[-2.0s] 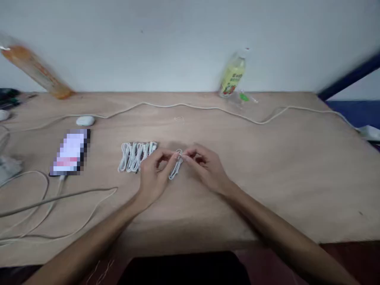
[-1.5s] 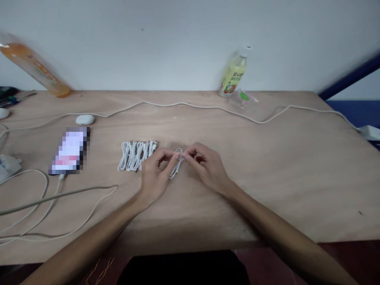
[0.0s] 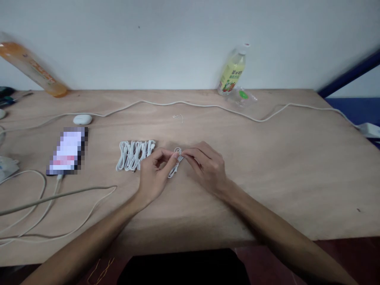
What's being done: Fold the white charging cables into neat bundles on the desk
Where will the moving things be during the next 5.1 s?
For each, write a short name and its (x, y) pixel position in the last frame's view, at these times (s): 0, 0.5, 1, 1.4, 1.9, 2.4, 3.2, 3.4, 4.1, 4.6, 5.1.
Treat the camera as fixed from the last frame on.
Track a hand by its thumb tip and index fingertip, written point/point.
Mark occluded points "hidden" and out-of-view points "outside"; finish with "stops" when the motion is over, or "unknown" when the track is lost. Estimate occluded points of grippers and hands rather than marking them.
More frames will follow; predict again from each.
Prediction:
right hand: (184, 154)/(178, 157) (183, 152)/(181, 158) (183, 153)/(178, 156) (183, 153)/(179, 157) (184, 153)/(178, 157) (178, 160)/(177, 165) (179, 161)/(175, 167) (181, 161)/(172, 165) (177, 159)/(176, 163) (183, 152)/(183, 155) (182, 149)/(183, 154)

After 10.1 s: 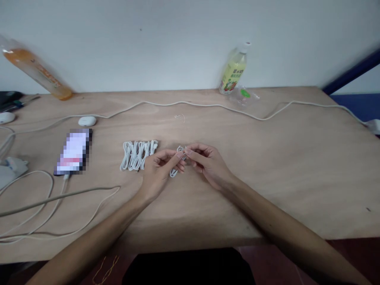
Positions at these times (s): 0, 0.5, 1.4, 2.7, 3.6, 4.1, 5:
thin white twist tie: (184, 152) (184, 152) (184, 155) (185, 148) (197, 148) stops
left hand: (187, 154)/(185, 159) (186, 154)/(183, 158) (192, 160)/(188, 167) (186, 151)/(181, 159) (182, 163)/(177, 152) (179, 165)/(182, 151) (173, 152)/(177, 152)
right hand: (183, 150)/(183, 155) (183, 149)/(183, 152) (182, 151)/(183, 157) (186, 147)/(189, 152) (203, 147)/(203, 153) (191, 153)/(187, 154) (181, 170)/(180, 166)

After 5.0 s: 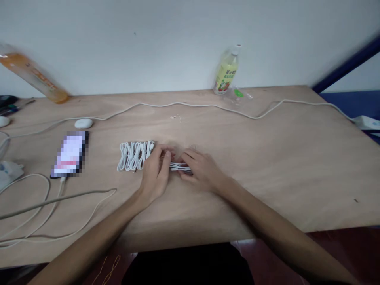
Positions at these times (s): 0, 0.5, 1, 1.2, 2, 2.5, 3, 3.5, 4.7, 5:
white charging cable: (179, 166) (183, 157) (183, 156) (183, 157) (179, 157) (183, 157) (188, 158) (191, 159) stops
left hand: (169, 152)/(173, 151) (181, 153)/(182, 154) (181, 154)/(182, 146) (181, 156)/(182, 148) (172, 148)/(170, 148) (173, 146)/(177, 152) (186, 153)/(191, 151) (188, 159)/(189, 152) (191, 164)/(183, 163) (183, 155)/(189, 159)
right hand: (178, 169)/(177, 165) (178, 155)/(178, 155) (183, 149)/(179, 156) (183, 150)/(176, 158) (189, 140)/(181, 149) (189, 140)/(180, 149) (194, 138)/(188, 150) (188, 142)/(193, 151) (191, 139)/(194, 154) (195, 134)/(198, 151)

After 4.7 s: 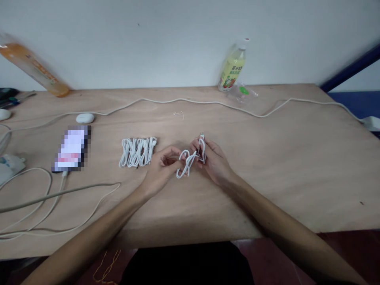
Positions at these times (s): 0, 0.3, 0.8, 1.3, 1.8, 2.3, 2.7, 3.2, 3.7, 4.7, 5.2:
white charging cable: (191, 160) (193, 159) (195, 159) (197, 160) (198, 159) (190, 155) (188, 151) (184, 151) (181, 148) (175, 149) (177, 151)
left hand: (194, 162)/(185, 160) (186, 152)/(192, 157) (187, 155)/(191, 152) (189, 162)/(174, 129) (188, 159)/(187, 152) (185, 157)/(179, 155) (184, 148)/(189, 147) (173, 138)/(180, 145) (168, 136)/(174, 146) (166, 136)/(170, 146) (170, 134)/(173, 149)
right hand: (196, 136)/(197, 152) (200, 131)/(201, 148) (200, 130)/(202, 146) (198, 132)/(199, 147) (202, 126)/(201, 146) (199, 131)/(197, 145) (199, 133)/(191, 141) (199, 133)/(188, 138) (200, 132)/(188, 138) (185, 150)/(193, 152) (182, 150)/(193, 151)

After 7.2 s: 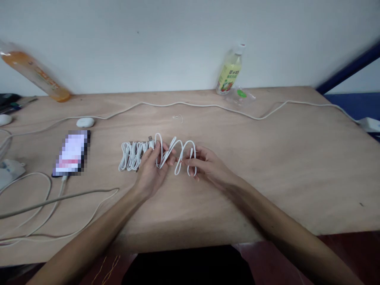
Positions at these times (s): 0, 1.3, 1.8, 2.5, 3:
white charging cable: (175, 154) (183, 156) (186, 167) stops
left hand: (163, 137)/(166, 151) (175, 144)/(186, 147) (182, 159)/(183, 142) (190, 161)/(195, 149) (185, 153)/(195, 152)
right hand: (180, 163)/(185, 158) (182, 152)/(182, 153) (176, 165)/(176, 165) (172, 176)/(179, 175) (173, 169)/(177, 170)

